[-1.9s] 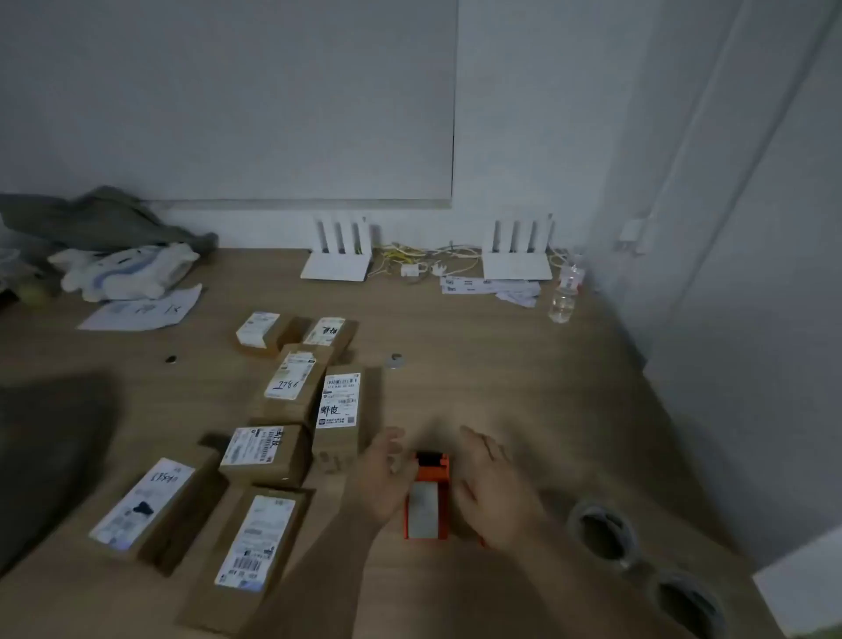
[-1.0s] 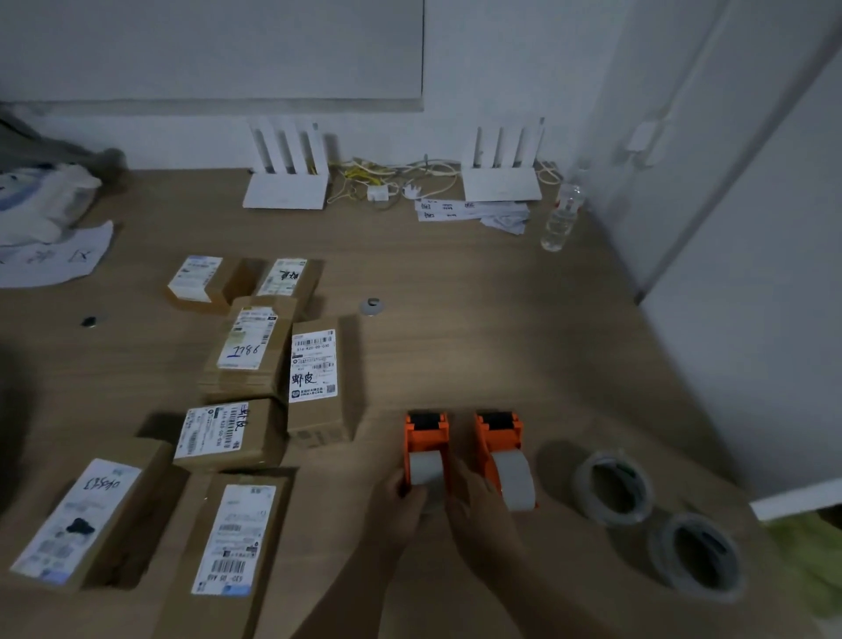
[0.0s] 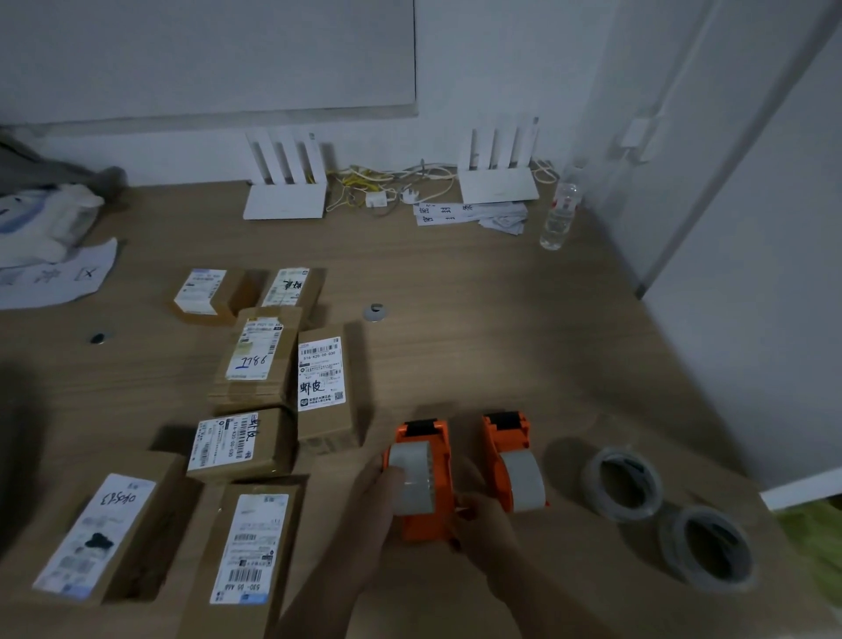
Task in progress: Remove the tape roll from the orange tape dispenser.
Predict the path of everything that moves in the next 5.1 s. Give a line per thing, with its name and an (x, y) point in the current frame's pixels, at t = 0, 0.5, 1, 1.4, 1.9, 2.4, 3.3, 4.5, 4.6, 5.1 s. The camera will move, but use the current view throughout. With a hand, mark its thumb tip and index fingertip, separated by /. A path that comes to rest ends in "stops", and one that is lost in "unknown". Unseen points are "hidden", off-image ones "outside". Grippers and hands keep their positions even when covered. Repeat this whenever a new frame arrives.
orange tape dispenser: (425, 480) (431, 471) (432, 463) stops
orange tape dispenser: (512, 460) (512, 460) (512, 460) (512, 460) (512, 460) (512, 460) (521, 457) (550, 443) (546, 441) (530, 440)
thin whitish tape roll: (412, 477) (429, 467) (553, 373) (557, 366) (555, 380) stops
thin whitish tape roll: (524, 480) (524, 480) (524, 480) (524, 480) (524, 480) (524, 480) (524, 479) (543, 440) (541, 438) (567, 422)
left hand: (399, 477)/(420, 463) (421, 467)/(433, 454) (425, 455)/(435, 448) (426, 466)/(433, 457) (438, 485)/(439, 474) (422, 479)/(415, 455) (526, 479)/(535, 472) (544, 420)/(556, 417) (543, 419)/(552, 417) (528, 421)/(535, 420)
right hand: (450, 518)/(438, 519) (436, 452)/(430, 462) (550, 372)/(574, 386) (558, 385)/(553, 380) (554, 395)/(553, 395) (543, 405)/(539, 396) (562, 461)/(556, 466) (572, 461)/(570, 467) (573, 426)/(568, 435) (580, 418)/(573, 413)

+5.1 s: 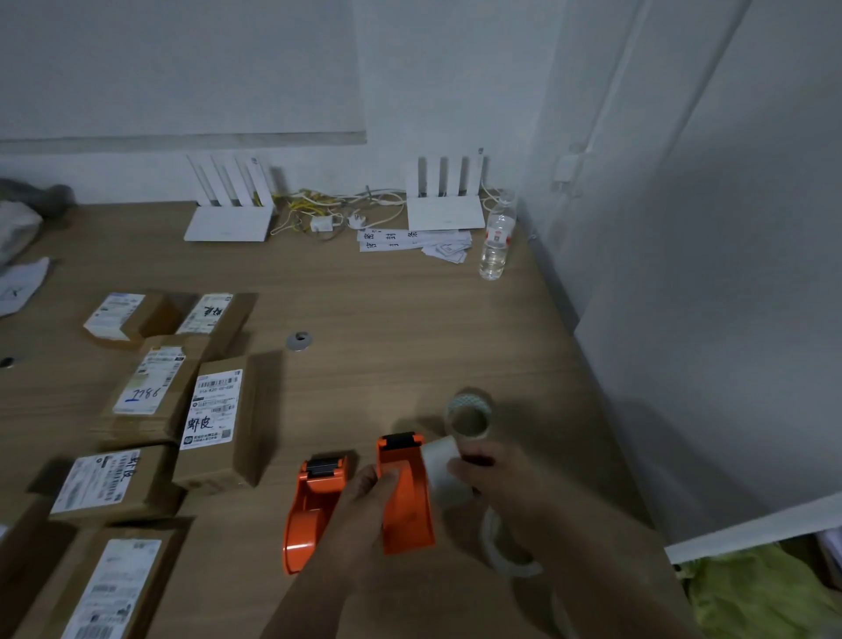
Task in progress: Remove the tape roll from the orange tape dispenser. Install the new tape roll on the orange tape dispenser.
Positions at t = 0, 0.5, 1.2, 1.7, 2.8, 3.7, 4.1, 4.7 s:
orange tape dispenser: (404, 491) (408, 497) (408, 503) (407, 500) (398, 509) stops
thin whitish tape roll: (447, 472) (549, 407) (546, 420) stops
full clear tape roll: (510, 540) (510, 540) (510, 540) (514, 534) (511, 524) (433, 489) (385, 491) (353, 507)
left hand: (399, 472)/(410, 470) (405, 482)/(415, 487) (401, 491)/(413, 492) (400, 525)/(409, 509) (358, 508)/(364, 491) (264, 526)/(273, 512) (282, 536)/(285, 537) (279, 438)/(288, 436)
right hand: (454, 470)/(446, 464) (534, 404)/(541, 405) (550, 440)/(541, 427) (510, 515)/(506, 510) (494, 521)/(504, 548) (436, 503)/(421, 509) (381, 510)/(366, 525) (328, 524)/(330, 513)

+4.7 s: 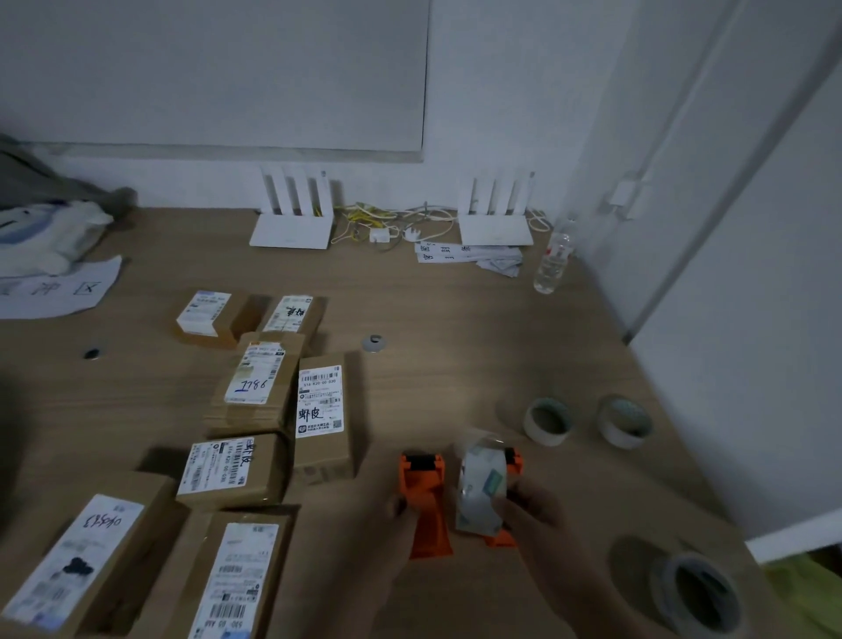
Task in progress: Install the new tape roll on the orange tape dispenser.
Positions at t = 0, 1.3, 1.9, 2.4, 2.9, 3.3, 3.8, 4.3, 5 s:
orange tape dispenser: (424, 503) (440, 453) (429, 466) (435, 466) (451, 484) (453, 479) (459, 475) (459, 468) (442, 456)
full clear tape roll: (482, 490) (441, 491) (441, 497) (445, 499) (446, 510) (449, 501) (454, 497) (457, 506) (447, 503)
left hand: (404, 425)/(410, 424) (453, 506)/(444, 474) (448, 499)/(443, 475) (453, 503)/(448, 480) (472, 542)/(455, 501) (467, 528)/(451, 495) (471, 487)/(462, 484) (475, 508)/(460, 495) (456, 508)/(442, 485)
right hand: (492, 497)/(477, 491) (451, 508)/(431, 478) (438, 436)/(437, 400) (442, 433)/(433, 435) (459, 377)/(474, 406) (457, 374)/(477, 403) (479, 354)/(489, 382) (480, 342)/(486, 368) (471, 354)/(462, 361)

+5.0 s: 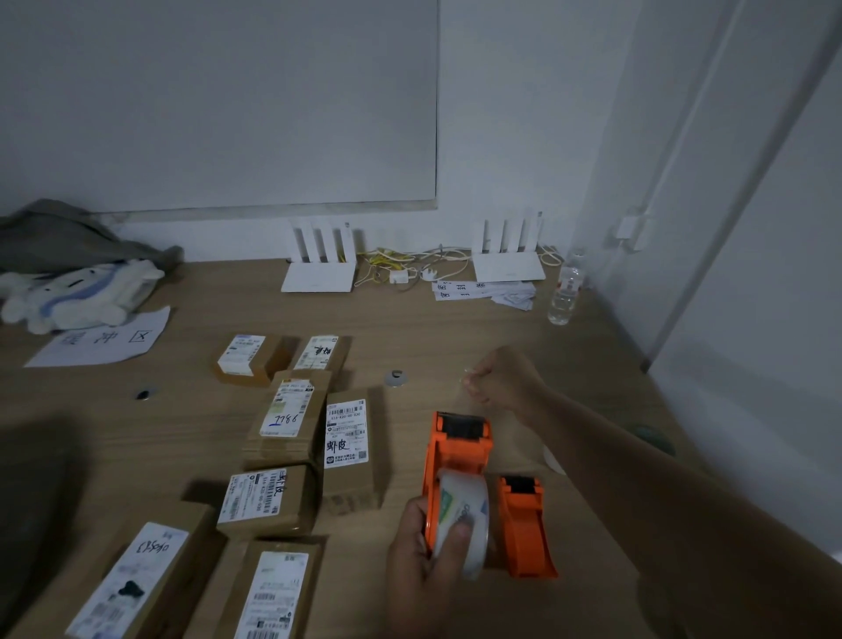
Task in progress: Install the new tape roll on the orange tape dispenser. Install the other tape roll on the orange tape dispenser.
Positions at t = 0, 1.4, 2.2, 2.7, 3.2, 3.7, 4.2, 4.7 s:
orange tape dispenser: (457, 477) (447, 480) (442, 509) (437, 533) (435, 539) stops
full clear tape roll: (460, 518) (436, 514) (433, 533) (428, 557) (426, 561) stops
left hand: (470, 523)/(457, 505) (441, 509)/(445, 502) (424, 544)/(406, 538) (416, 567)/(404, 557) (419, 556)/(400, 559) (441, 503)/(441, 489) (603, 528)/(607, 514) (663, 566)/(667, 551)
right hand: (483, 384)/(475, 391) (455, 499)/(441, 497) (447, 545)/(456, 525) (445, 567)/(465, 527) (439, 565)/(462, 537) (477, 511)/(472, 500) (640, 536)/(643, 510) (725, 589)/(726, 599)

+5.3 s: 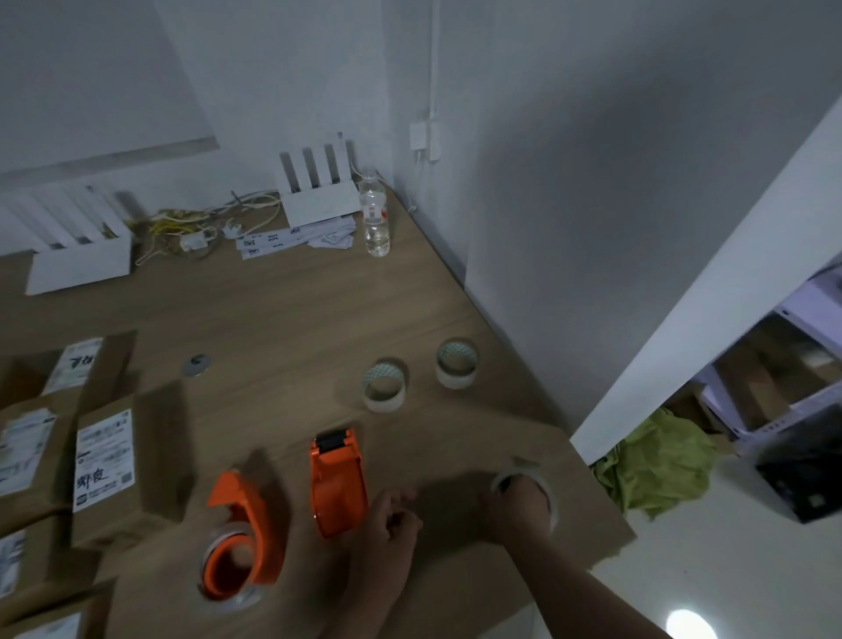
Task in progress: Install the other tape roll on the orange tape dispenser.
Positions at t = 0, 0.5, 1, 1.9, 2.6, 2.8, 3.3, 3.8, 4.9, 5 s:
orange tape dispenser: (338, 481) (338, 481) (338, 481) (341, 480) (315, 450) (298, 433) (306, 420) (305, 414) (316, 431) (322, 433)
full clear tape roll: (522, 503) (491, 487) (416, 439) (386, 456) (364, 431) (337, 425) (335, 424) (322, 427) (312, 458) (316, 462)
left hand: (410, 520)/(418, 502) (408, 507)/(418, 491) (288, 477)/(299, 473) (338, 484)/(345, 504) (286, 442)/(299, 456) (271, 421)/(290, 436) (268, 415)/(293, 417) (286, 419)/(307, 420) (311, 461)/(302, 439) (314, 464)/(310, 442)
right hand: (483, 491)/(495, 499) (486, 477)/(488, 490) (411, 441)/(401, 446) (376, 470)/(376, 468) (360, 431)/(349, 431) (336, 429)/(324, 426) (336, 431)/(317, 422) (329, 437)/(307, 416) (294, 403)/(289, 413) (290, 404)/(284, 409)

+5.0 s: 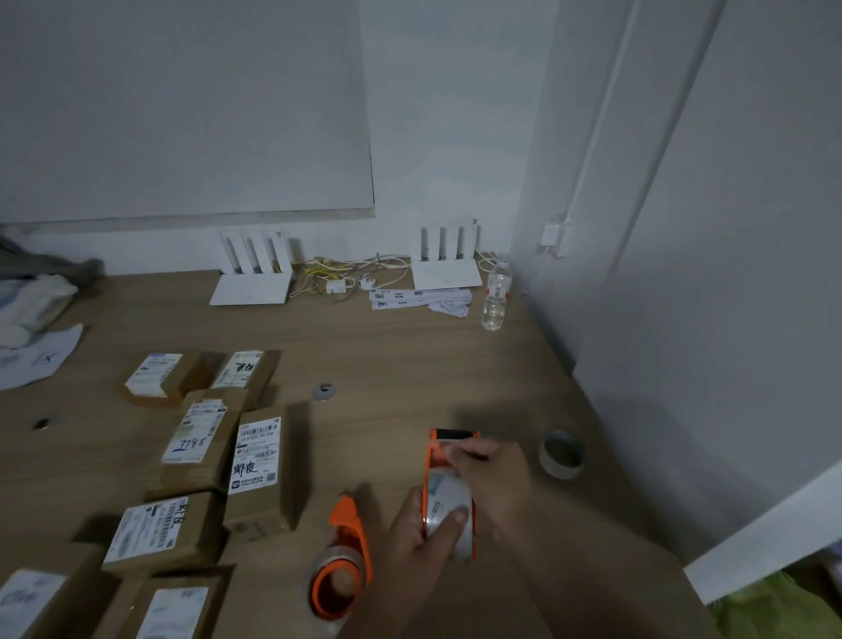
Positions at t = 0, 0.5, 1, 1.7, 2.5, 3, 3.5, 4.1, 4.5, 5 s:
orange tape dispenser: (451, 485) (459, 508) (463, 525) (454, 483) (449, 479) (444, 479) (441, 484) (444, 486) (460, 519) (453, 547)
full clear tape roll: (449, 511) (452, 528) (450, 539) (450, 521) (445, 522) (438, 523) (431, 523) (429, 521) (453, 545) (447, 573)
left hand: (460, 512)/(458, 491) (482, 566)/(462, 524) (475, 528)/(462, 533) (459, 509)/(460, 501) (447, 515)/(458, 504) (437, 520)/(448, 512) (425, 507)/(439, 499) (412, 503)/(400, 498) (436, 545)/(427, 551) (433, 577)/(419, 574)
right hand: (444, 451)/(437, 454) (456, 423)/(455, 423) (470, 398)/(478, 414) (468, 374)/(471, 381) (457, 401)/(465, 403) (454, 413)/(460, 417) (471, 471)/(441, 499) (445, 527)/(444, 515) (467, 557)/(474, 547) (464, 583)/(471, 566)

